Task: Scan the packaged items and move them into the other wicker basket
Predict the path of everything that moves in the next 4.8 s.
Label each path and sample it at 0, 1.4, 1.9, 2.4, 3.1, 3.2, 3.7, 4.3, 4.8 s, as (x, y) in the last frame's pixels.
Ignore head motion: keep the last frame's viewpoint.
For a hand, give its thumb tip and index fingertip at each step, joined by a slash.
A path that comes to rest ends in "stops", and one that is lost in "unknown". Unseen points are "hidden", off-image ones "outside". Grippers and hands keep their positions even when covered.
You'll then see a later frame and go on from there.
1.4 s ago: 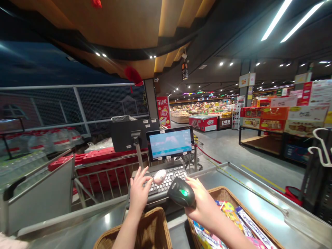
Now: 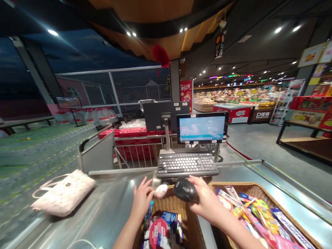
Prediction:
black handheld barcode scanner: (186, 191) (276, 185) (282, 185) (274, 184) (242, 177) (239, 177) (226, 179) (221, 182) (215, 183)
yellow and orange snack stick: hidden hidden hidden (237, 185) (206, 172) (203, 169) (193, 165) (188, 167) (182, 170)
left hand: (152, 191)/(154, 196) (243, 197)/(254, 201) unknown
right hand: (196, 204)/(183, 193) (284, 202)/(271, 177) (294, 204)/(277, 176) (281, 199)/(269, 175) (251, 192)/(238, 171) (248, 192)/(234, 171) (235, 193)/(221, 176) (232, 197)/(217, 180) (229, 200)/(214, 186)

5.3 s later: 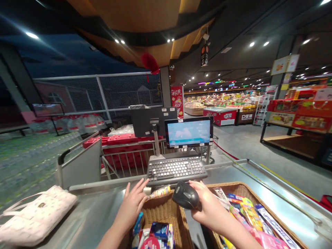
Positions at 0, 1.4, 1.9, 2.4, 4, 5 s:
black handheld barcode scanner: (186, 196) (209, 196) (254, 188) (259, 189) (256, 187) hidden
pink candy tube: hidden hidden hidden hidden (239, 208) (200, 170)
left hand: (146, 196)/(145, 204) (189, 207)/(195, 198) (243, 205)/(249, 203) (237, 215)/(239, 214) (236, 210)/(235, 209) (190, 171)/(189, 172)
right hand: (197, 210)/(184, 200) (219, 213)/(206, 194) (262, 204)/(248, 183) (269, 206)/(253, 184) (265, 204)/(252, 186) unknown

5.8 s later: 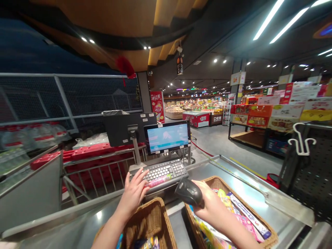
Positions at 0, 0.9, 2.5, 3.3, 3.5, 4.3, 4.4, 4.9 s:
black handheld barcode scanner: (189, 193) (159, 229) (243, 185) (213, 179) (201, 182) (192, 190) (192, 190) (183, 195)
pink candy tube: (159, 181) (133, 236) hidden hidden hidden hidden hidden hidden
flat pink candy pouch: (246, 225) (246, 225) (243, 221) (192, 173) (185, 170) (177, 167) (176, 167) (166, 175)
left hand: (147, 187)/(147, 188) (121, 243)/(119, 245) (235, 212)/(240, 210) (180, 170)/(181, 176) (173, 168)/(174, 173) (165, 167)/(167, 171) (165, 168)/(166, 172) (155, 176)/(156, 181)
right hand: (199, 208)/(186, 192) (170, 242)/(159, 237) (251, 200)/(238, 183) (220, 192)/(210, 177) (208, 195)/(198, 182) (203, 207)/(188, 189) (203, 207)/(188, 190) (195, 210)/(179, 196)

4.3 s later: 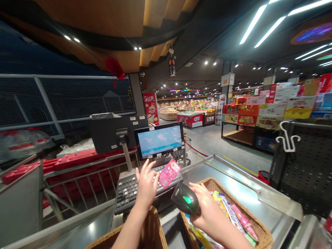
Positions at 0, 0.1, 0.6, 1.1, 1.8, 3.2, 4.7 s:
black handheld barcode scanner: (185, 199) (185, 199) (176, 205) (159, 220) (149, 234) (234, 183) (179, 193)
flat pink candy pouch: (169, 174) (168, 174) (156, 184) (130, 220) outside hidden hidden
yellow-orange snack packet: hidden hidden hidden (213, 216) (213, 216) (222, 200) (161, 177)
left hand: (157, 175)/(159, 179) (156, 175)/(158, 179) (145, 185)/(147, 190) (118, 221)/(121, 228) outside (213, 196)/(219, 196) (149, 177)/(152, 182)
right hand: (198, 217)/(182, 198) (198, 217)/(182, 199) (189, 222)/(172, 206) (172, 236)/(156, 224) outside/(146, 238) (241, 196)/(230, 177) (190, 209)/(175, 190)

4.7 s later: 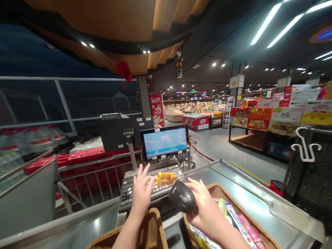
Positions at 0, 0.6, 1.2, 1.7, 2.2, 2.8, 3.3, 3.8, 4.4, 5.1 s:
black handheld barcode scanner: (183, 197) (170, 208) (167, 211) (163, 217) (161, 223) (202, 194) (217, 190) (204, 191) (188, 193) (179, 202)
yellow-orange snack packet: (165, 179) (150, 188) (145, 196) (139, 228) outside hidden hidden hidden hidden hidden
slim white and purple packet: hidden hidden hidden hidden hidden hidden (203, 207) (198, 194) (177, 177) (166, 182)
left hand: (154, 178)/(156, 184) (140, 186)/(141, 193) (134, 194)/(136, 202) (128, 224)/(129, 235) outside (176, 209)/(181, 207) (194, 198)/(199, 198) (186, 188)/(187, 191) (161, 180)/(162, 185) (148, 189)/(149, 194)
right hand: (194, 215)/(179, 194) (184, 228)/(166, 206) (182, 231)/(165, 215) (175, 234)/(162, 221) (170, 240)/(159, 231) (209, 209)/(199, 194) (225, 204)/(214, 188) unknown

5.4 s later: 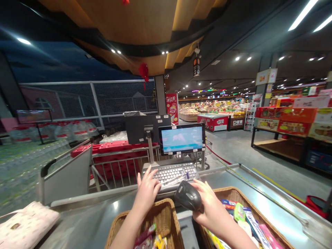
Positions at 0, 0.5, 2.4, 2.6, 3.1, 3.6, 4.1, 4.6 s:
black handheld barcode scanner: (189, 196) (174, 206) (234, 195) (233, 194) (230, 191) (200, 195) (189, 203) (182, 209)
slim white and purple packet: (174, 181) (152, 210) hidden hidden hidden hidden hidden hidden
yellow candy tube: (227, 235) (227, 235) (227, 235) (231, 238) (221, 204) (187, 180) (175, 182) (164, 193)
left hand: (158, 184)/(159, 189) (139, 214)/(140, 220) unknown
right hand: (202, 214)/(185, 194) (185, 222)/(171, 205) (245, 210)/(229, 188) (242, 209)/(227, 186) (234, 204)/(225, 185) (212, 211)/(196, 187) (202, 220)/(184, 198) (196, 225)/(178, 204)

